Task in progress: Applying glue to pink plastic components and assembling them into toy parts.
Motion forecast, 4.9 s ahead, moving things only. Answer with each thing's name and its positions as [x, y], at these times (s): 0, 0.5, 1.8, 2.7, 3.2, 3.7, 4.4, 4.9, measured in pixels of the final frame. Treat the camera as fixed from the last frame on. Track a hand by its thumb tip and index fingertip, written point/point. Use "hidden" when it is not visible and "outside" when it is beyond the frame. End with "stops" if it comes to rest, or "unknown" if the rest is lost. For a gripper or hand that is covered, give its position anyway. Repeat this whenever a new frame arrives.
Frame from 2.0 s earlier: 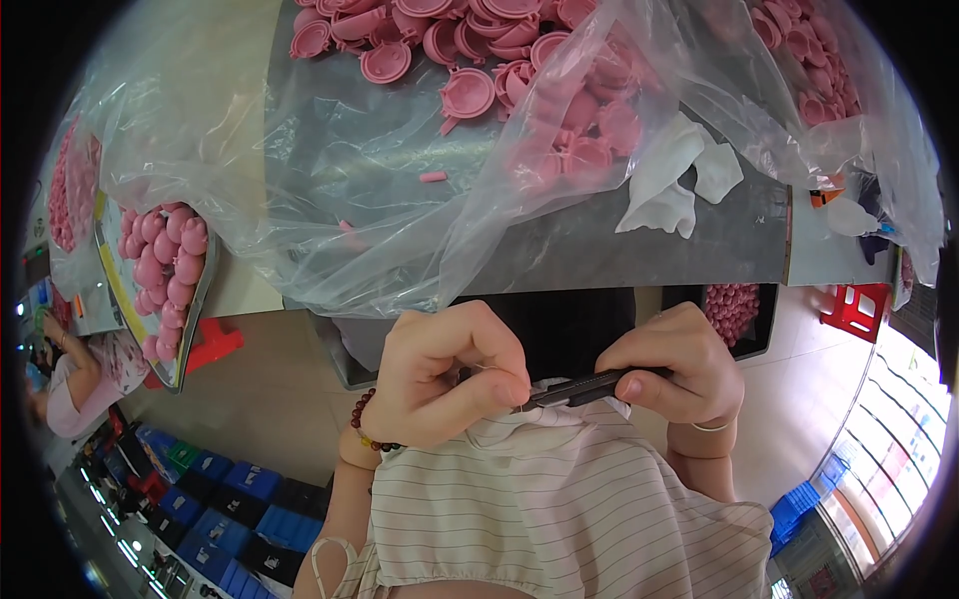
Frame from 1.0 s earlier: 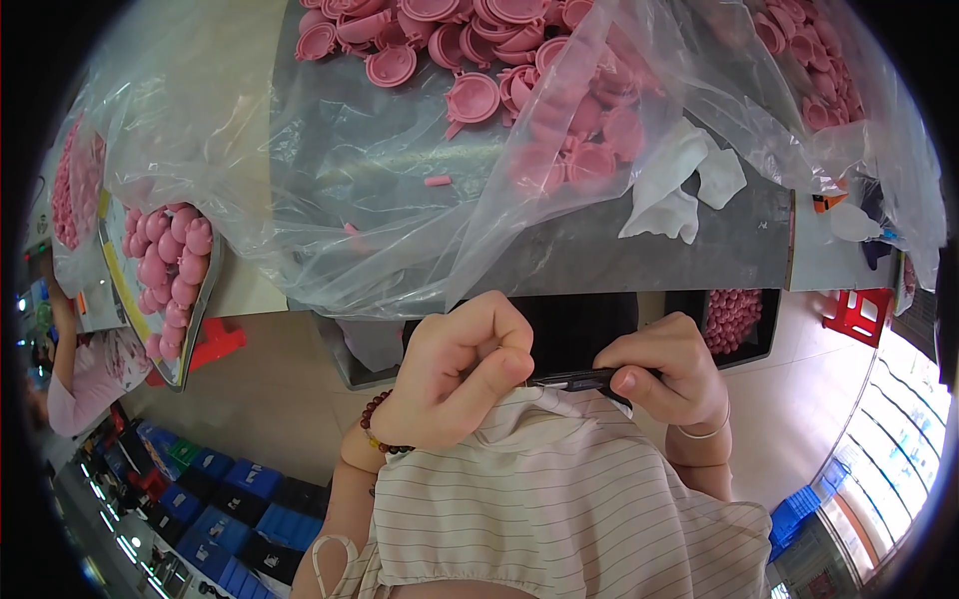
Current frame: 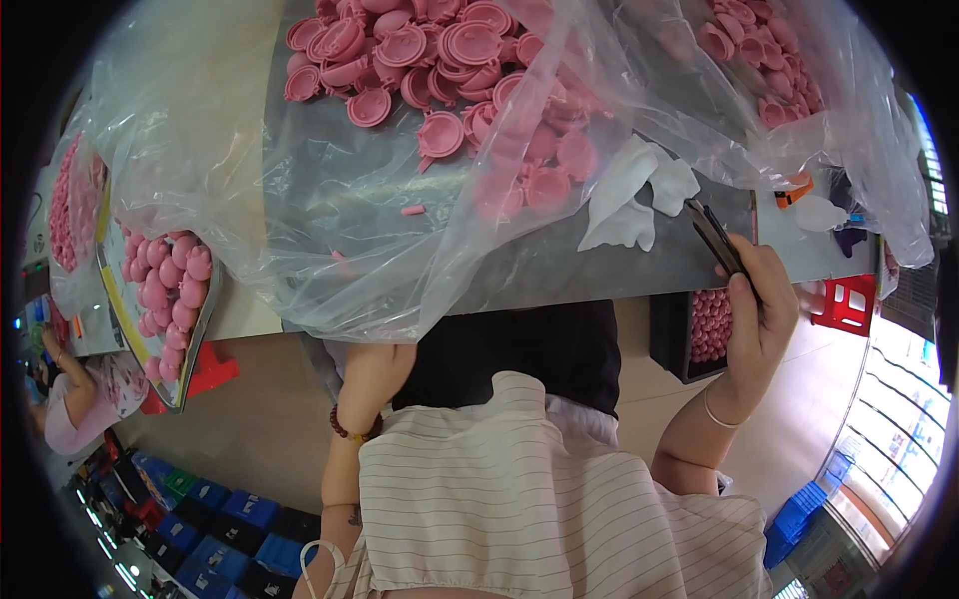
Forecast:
black clippers: [719, 244] [718, 194] [724, 209] stops
glue bottle with blue nozzle: [818, 214] [818, 214] [704, 367] [687, 428] [675, 426] [677, 418] [706, 412] [833, 233]
pink plastic half shell: [441, 135] [441, 135] [589, 360] [572, 330] [573, 330] [570, 335] [563, 332] [562, 359]
left hand: [414, 331]/[411, 312] [391, 325]/[379, 287] [598, 435]/[584, 390] [554, 386]/[545, 287] [554, 389]/[545, 292] [555, 401]/[547, 298] [543, 377]/[544, 307] [512, 403]/[532, 310]
right hand: [738, 271]/[734, 236] [742, 210]/[750, 189] [737, 395]/[673, 331] [693, 505]/[681, 391] [680, 502]/[667, 388] [684, 492]/[665, 361] [726, 490]/[729, 365] [824, 228]/[847, 231]

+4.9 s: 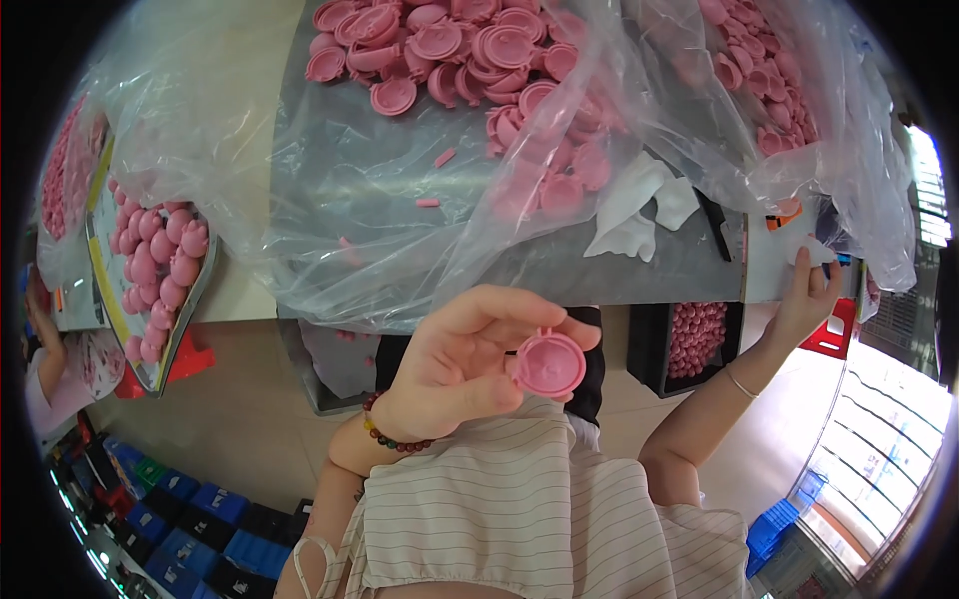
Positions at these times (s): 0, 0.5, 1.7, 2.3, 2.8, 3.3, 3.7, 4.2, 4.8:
pink plastic half shell: [550, 364] [544, 379] [543, 379] [554, 358] [559, 366] [543, 375] [544, 374] [549, 396] [544, 356]
pink plastic domed cap: hidden hidden [747, 216] [666, 281] [575, 364] [550, 366] [549, 367] [552, 388] hidden
left hand: [519, 397]/[538, 310] [535, 434]/[525, 328] [532, 427]/[533, 336] [553, 414]/[541, 322] [561, 410]/[565, 330] [560, 432]/[552, 333] [548, 439]/[551, 335] [544, 456]/[555, 353] [520, 388]/[555, 310]
right hand: [804, 248]/[827, 252] [765, 146]/[777, 136] [754, 228]/[754, 184] [670, 297]/[685, 260] [584, 371]/[591, 340] [690, 352]/[704, 347] [820, 290]/[842, 298] [725, 303]/[727, 305] [802, 241]/[825, 241]

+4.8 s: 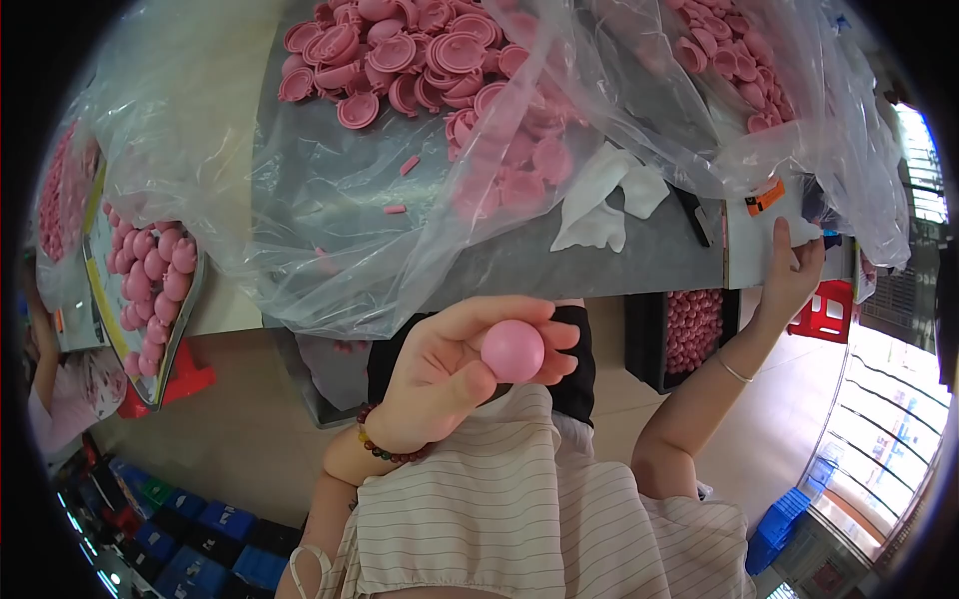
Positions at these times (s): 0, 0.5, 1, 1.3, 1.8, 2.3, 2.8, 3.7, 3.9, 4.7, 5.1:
glue bottle with blue nozzle: [802, 232] [719, 272] [725, 288] [707, 302] [699, 316] [641, 344] [705, 355] [669, 410] [653, 398] [655, 392] [804, 246]
pink plastic half shell: [512, 350] [370, 412] hidden hidden hidden hidden hidden hidden hidden hidden hidden
pink plastic half shell: [357, 109] [357, 109] [357, 109] [390, 153] [482, 277] [554, 345] [545, 350] [540, 344] [538, 343] [528, 339] [511, 353]
left hand: [484, 382]/[526, 305] [360, 412]/[352, 327] [134, 249]/[106, 234] [379, 161]/[386, 111] [459, 293]/[459, 275] [543, 382]/[542, 331] [532, 394]/[543, 307] [529, 398]/[527, 299] [529, 399]/[528, 301] [516, 375]/[526, 312] [484, 386]/[515, 302]
right hand: [790, 224]/[815, 223] [720, 274]/[713, 230] [730, 303]/[708, 241] [730, 326]/[697, 246] [722, 349]/[675, 272] [663, 377]/[621, 300] [706, 411]/[714, 316] [675, 488]/[656, 371] [663, 483]/[650, 358] [668, 474]/[658, 349] [802, 252]/[828, 247]

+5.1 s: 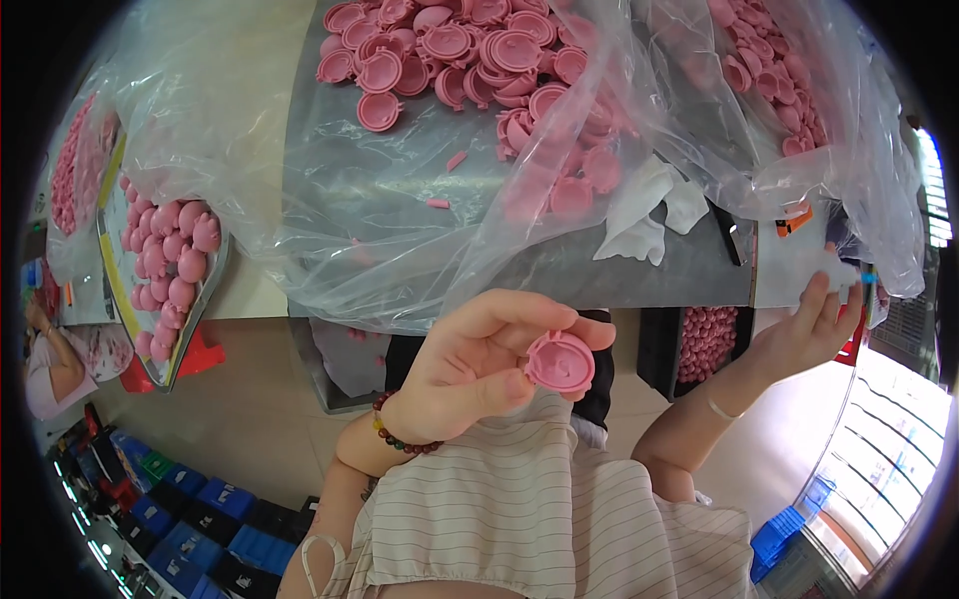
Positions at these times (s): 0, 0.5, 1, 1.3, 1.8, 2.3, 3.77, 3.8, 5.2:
glue bottle with blue nozzle: [829, 274] [820, 245] [820, 245] [820, 245] [820, 245] [820, 245] [745, 274] [736, 268] [717, 263]
pink plastic half shell: [559, 362] [558, 379] [560, 396] [556, 378] [573, 357] [575, 364] [535, 370] [538, 370] hidden
pink plastic domed cap: hidden hidden hidden [675, 268] [680, 293] [593, 360] hidden hidden hidden
left hand: [525, 392]/[561, 311] [521, 420]/[553, 337] [546, 447]/[543, 353] [532, 429]/[547, 343] [573, 410]/[557, 318] [572, 406]/[573, 330] [506, 414]/[548, 323] [516, 419]/[549, 327] [364, 178]/[348, 129]
right hand: [825, 278]/[849, 275] [842, 241]/[876, 261] [795, 105]/[794, 67] [703, 282]/[689, 255] [673, 320]/[694, 279] [596, 380]/[611, 333] [767, 285]/[760, 233] [751, 275]/[744, 226] [722, 259]/[711, 223]

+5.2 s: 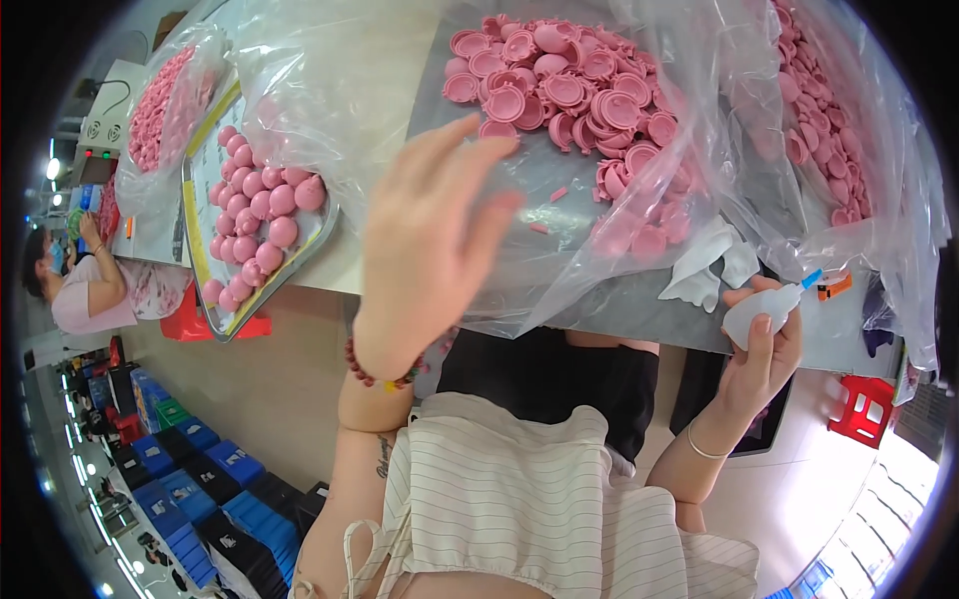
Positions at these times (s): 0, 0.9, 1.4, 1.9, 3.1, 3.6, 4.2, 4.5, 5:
glue bottle with blue nozzle: [761, 313] [709, 377] [749, 424] [712, 439] [724, 432] [862, 331] stops
pink plastic half shell: hidden [621, 376] [629, 370] hidden [624, 365] [626, 374] [624, 395] [616, 402] [616, 382]
pink plastic domed cap: hidden hidden hidden hidden hidden hidden [843, 215] [852, 221] [752, 317]
left hand: [488, 190]/[482, 146] [616, 405]/[628, 339] [609, 403]/[628, 322] unknown
right hand: [766, 312]/[761, 281] [729, 406]/[701, 325] [762, 480]/[761, 379] [705, 509]/[707, 408] [729, 498]/[734, 393] [856, 326]/[880, 334] [852, 226]/[867, 219] [844, 224]/[855, 217] [757, 331]/[763, 314]

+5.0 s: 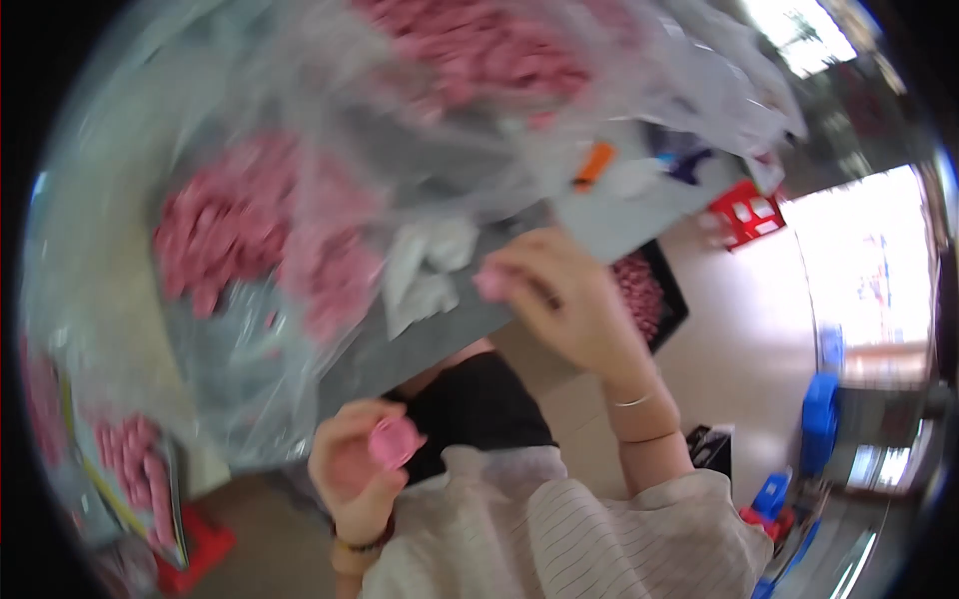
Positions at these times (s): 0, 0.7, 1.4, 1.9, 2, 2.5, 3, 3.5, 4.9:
pink plastic half shell: [393, 442] [365, 432] [360, 437] [359, 443] [357, 438] [361, 438] hidden hidden [358, 435]
pink plastic domed cap: [494, 280] [393, 433] [387, 437] [385, 445] [381, 439] [385, 438] hidden hidden [381, 437]
left hand: [402, 473]/[363, 416] [373, 442]/[348, 407] [371, 441]/[341, 405] [370, 445]/[342, 408] [368, 442]/[340, 406] [374, 443]/[345, 407] [369, 426]/[347, 401] [372, 430]/[348, 403] [364, 432]/[343, 401]
right hand: [506, 289]/[502, 269] [424, 446]/[404, 426] [416, 447]/[398, 433] [414, 454]/[399, 439] [413, 453]/[401, 435] [415, 450]/[398, 431] [415, 454]/[409, 442] [412, 451]/[405, 440] [405, 440]/[390, 426]

